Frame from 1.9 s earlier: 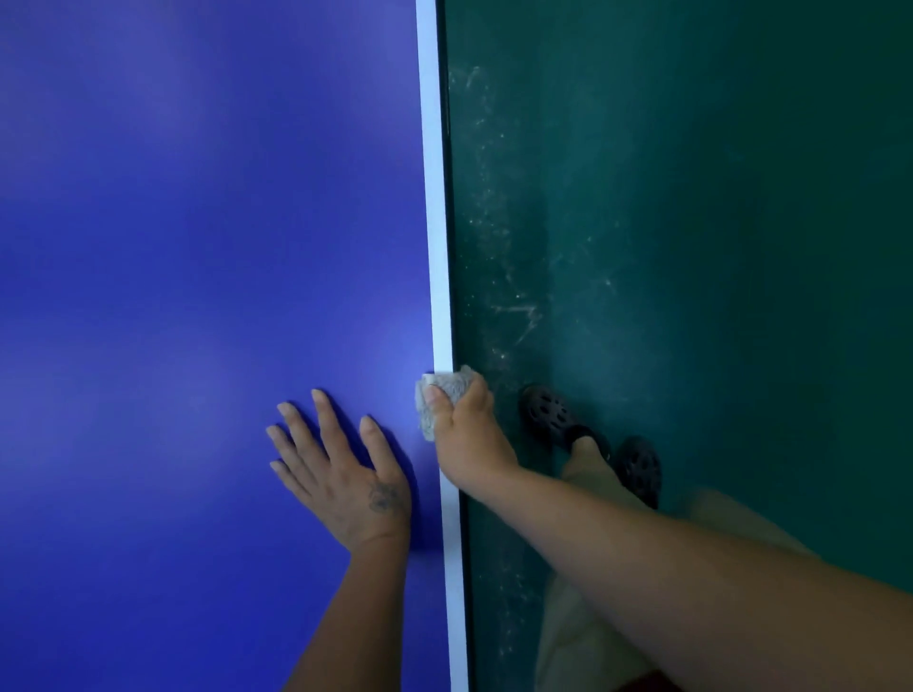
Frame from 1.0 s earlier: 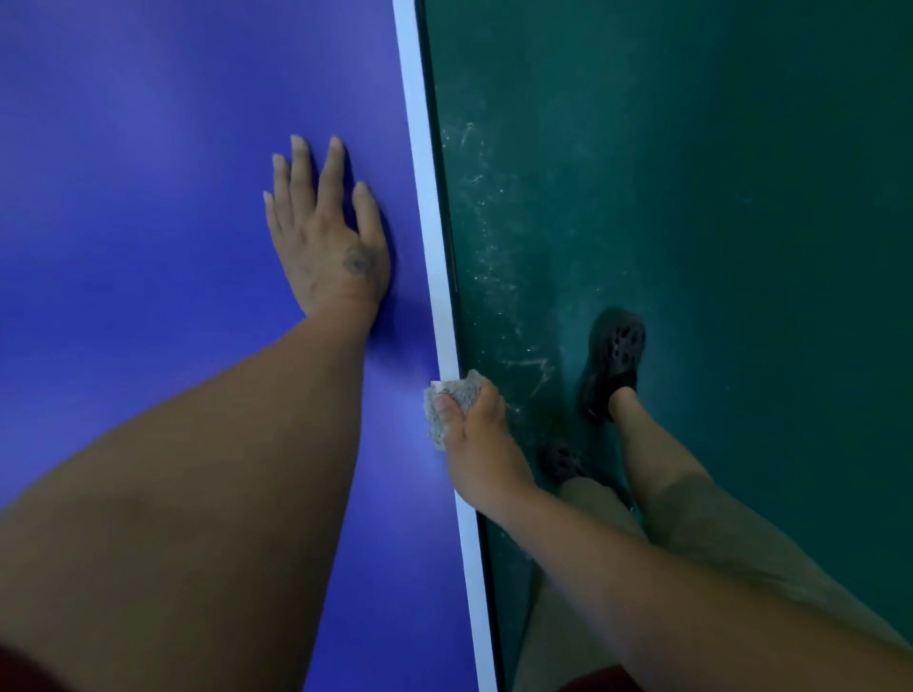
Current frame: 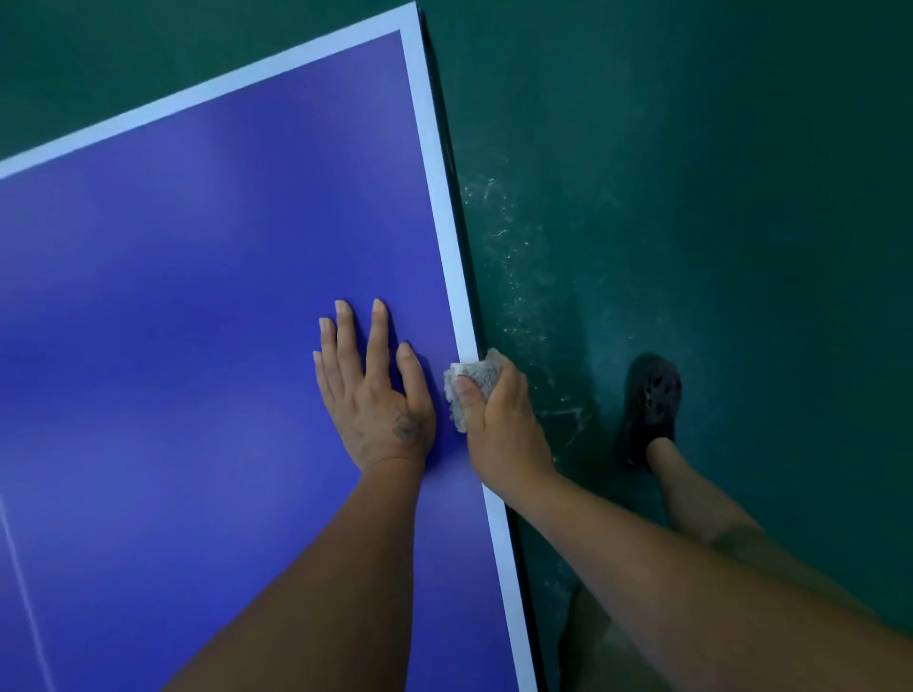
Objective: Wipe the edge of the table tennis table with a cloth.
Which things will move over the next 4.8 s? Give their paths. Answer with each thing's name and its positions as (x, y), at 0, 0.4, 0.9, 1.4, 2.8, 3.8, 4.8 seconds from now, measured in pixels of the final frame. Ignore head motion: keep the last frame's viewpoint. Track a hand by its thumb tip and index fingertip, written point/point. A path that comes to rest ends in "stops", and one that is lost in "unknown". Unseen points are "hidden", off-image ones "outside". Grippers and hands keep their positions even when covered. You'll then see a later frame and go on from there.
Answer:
small grey cloth: (471, 385) (443, 240) (466, 356) (428, 144) (425, 97) (275, 74) (241, 88)
left hand: (394, 347)/(368, 306) (395, 347)/(370, 307) (333, 173)/(285, 153) (332, 174)/(282, 155) (327, 187)/(282, 162) (244, 168)/(214, 216) (245, 173)/(214, 216)
right hand: (460, 376)/(495, 348) (434, 224)/(468, 236) (455, 343)/(488, 312) (414, 114)/(452, 142) (407, 66)/(444, 78) (252, 75)/(299, 87) (210, 90)/(262, 99)

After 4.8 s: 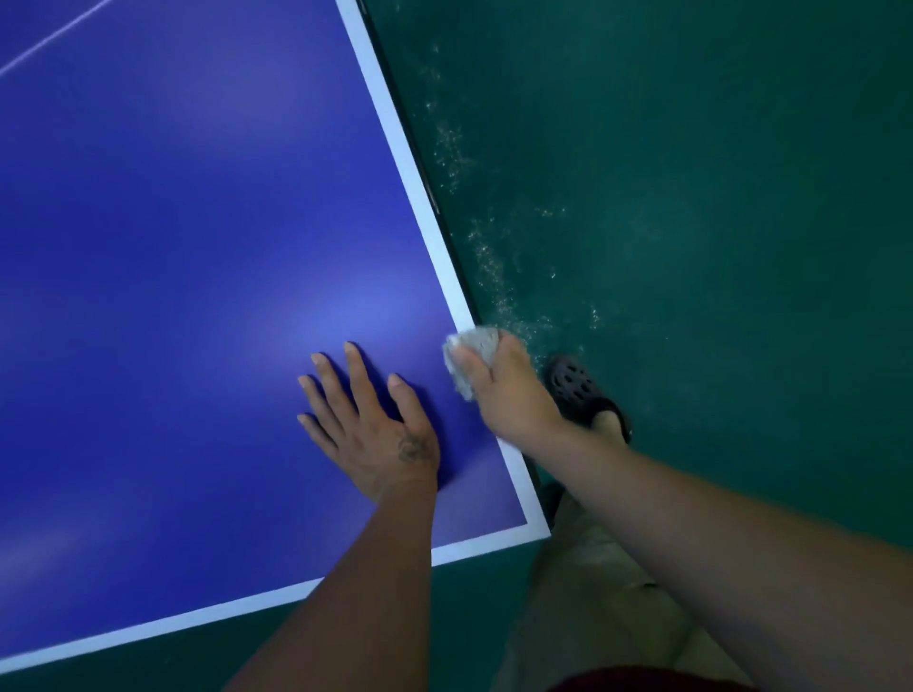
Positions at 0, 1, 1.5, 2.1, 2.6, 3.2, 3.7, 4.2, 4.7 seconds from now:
small grey cloth: (471, 355) (465, 335) (387, 119) (356, 33) (385, 110) (356, 35) outside outside outside
left hand: (385, 382)/(339, 353) (363, 272)/(315, 246) (277, 23)/(228, 7) (274, 32)/(230, 12) (273, 38)/(229, 12) (276, 45)/(231, 15) (275, 46)/(237, 23) outside outside
right hand: (454, 340)/(473, 362) (449, 320)/(475, 317) (366, 87)/(406, 124) outside/(366, 53) (358, 78)/(394, 124) (331, 7)/(375, 30) outside outside outside

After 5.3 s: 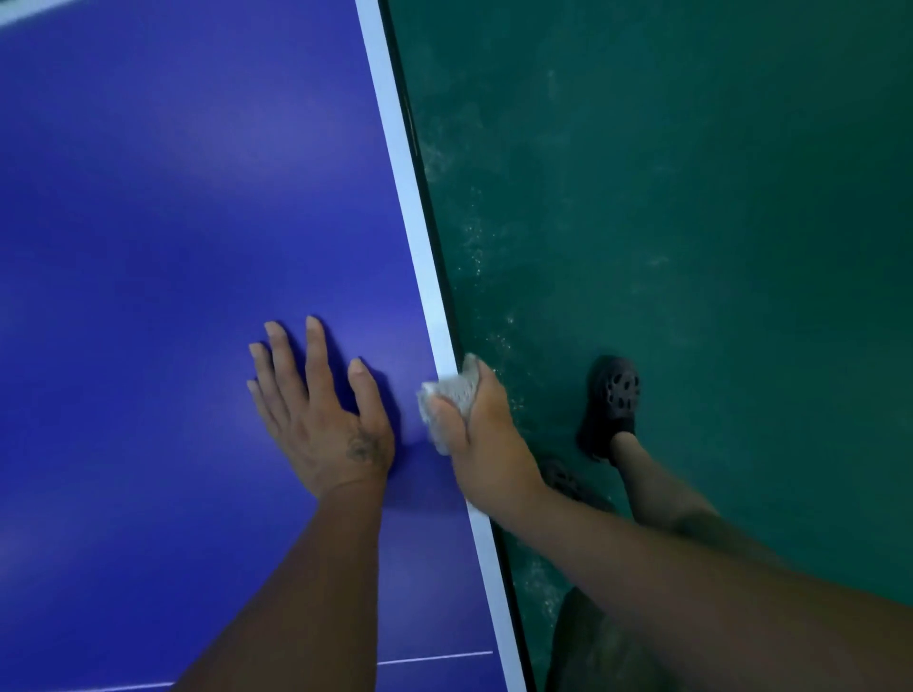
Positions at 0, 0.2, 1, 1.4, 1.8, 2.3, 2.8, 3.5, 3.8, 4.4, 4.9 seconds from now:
small grey cloth: (449, 399) (454, 422) (435, 336) (394, 154) (410, 218) (364, 6) outside outside outside outside outside
left hand: (342, 363)/(298, 326) (343, 362)/(299, 324) (343, 366)/(301, 327) (345, 369)/(303, 331) (246, 62)/(199, 36) outside (230, 1)/outside (224, 1)/outside (221, 4)/outside (194, 64)/(131, 88) (193, 66)/(136, 93)
right hand: (430, 392)/(455, 371) (437, 416)/(474, 380) (417, 324)/(453, 306) (375, 127)/(415, 160) (385, 202)/(417, 207) outside/(372, 16) outside outside outside outside outside

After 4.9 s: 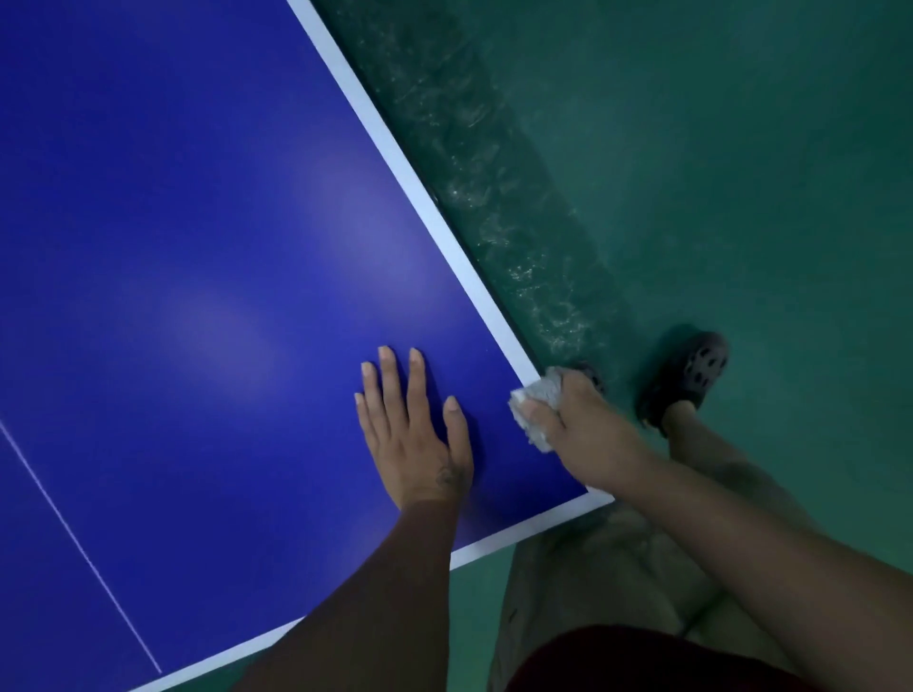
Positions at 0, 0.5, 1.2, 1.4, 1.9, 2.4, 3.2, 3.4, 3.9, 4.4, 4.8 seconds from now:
small grey cloth: (538, 404) (518, 375) (404, 190) (410, 191) (408, 192) (414, 199) (309, 23) (338, 64) (292, 5) outside outside
left hand: (439, 399)/(403, 355) (395, 344)/(354, 317) (325, 181)/(272, 178) (326, 181)/(271, 178) (324, 184)/(269, 180) (326, 191)/(270, 181) (330, 199)/(278, 184) (293, 161)/(239, 160) outside outside outside
right hand: (516, 389)/(537, 397) (499, 373)/(513, 374) (382, 164)/(424, 185) (386, 170)/(421, 183) (382, 164)/(425, 183) (392, 187)/(414, 197) (280, 5)/(312, 37) (316, 56)/(340, 72) outside/(310, 11) outside outside

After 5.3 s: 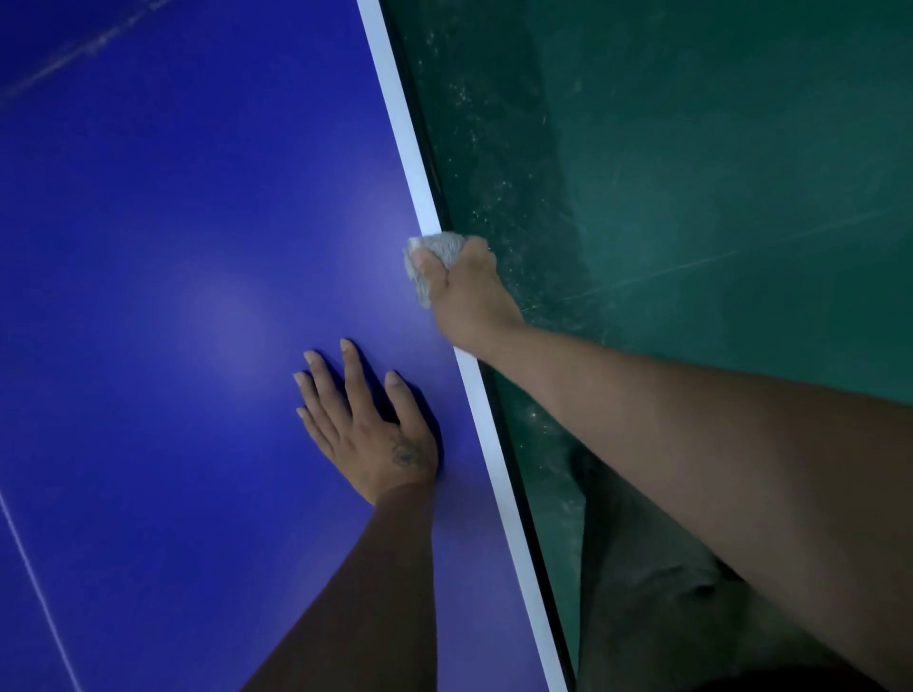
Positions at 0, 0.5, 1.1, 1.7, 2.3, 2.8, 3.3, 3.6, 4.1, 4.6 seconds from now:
small grey cloth: (434, 261) (452, 323) (437, 247) (389, 83) (372, 25) (370, 4) outside outside outside outside
left hand: (382, 377)/(335, 349) (382, 382)/(336, 350) (363, 328)/(317, 296) (289, 37)/(256, 2) (284, 42)/(258, 8) (289, 46)/(261, 5) outside outside outside outside
right hand: (419, 245)/(450, 257) (436, 303)/(449, 326) (414, 239)/(429, 257) (365, 54)/(381, 110) (351, 1)/(367, 29) outside/(384, 9) outside outside outside outside

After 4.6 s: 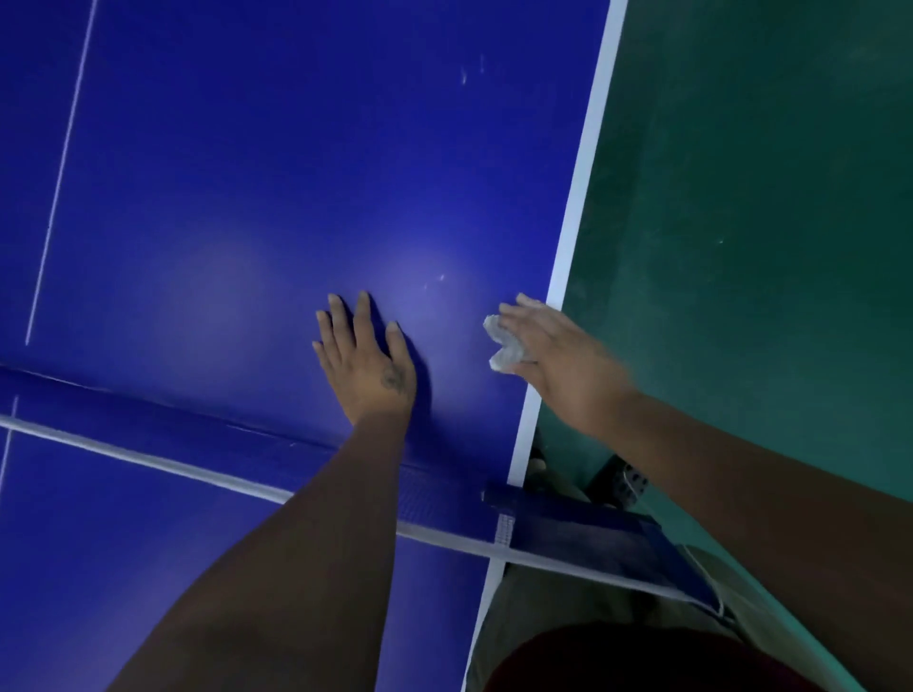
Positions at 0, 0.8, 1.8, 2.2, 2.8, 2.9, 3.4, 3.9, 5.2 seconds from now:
small grey cloth: (509, 342) (570, 193) (554, 35) (433, 235) (441, 355) (492, 343) (717, 336) (875, 411) outside
left hand: (386, 326)/(357, 298) (370, 336)/(353, 300) (371, 337)/(354, 301) (370, 337)/(354, 301) (368, 337)/(352, 303) (367, 336)/(352, 302) (384, 333)/(359, 303) (580, 410)/(536, 379) outside
right hand: (507, 358)/(500, 310) (581, 219)/(567, 180) (556, 57)/(544, 63) (462, 251)/(425, 211) (457, 370)/(428, 340) (503, 364)/(475, 326) (708, 340)/(709, 336) (875, 417)/(850, 392) outside

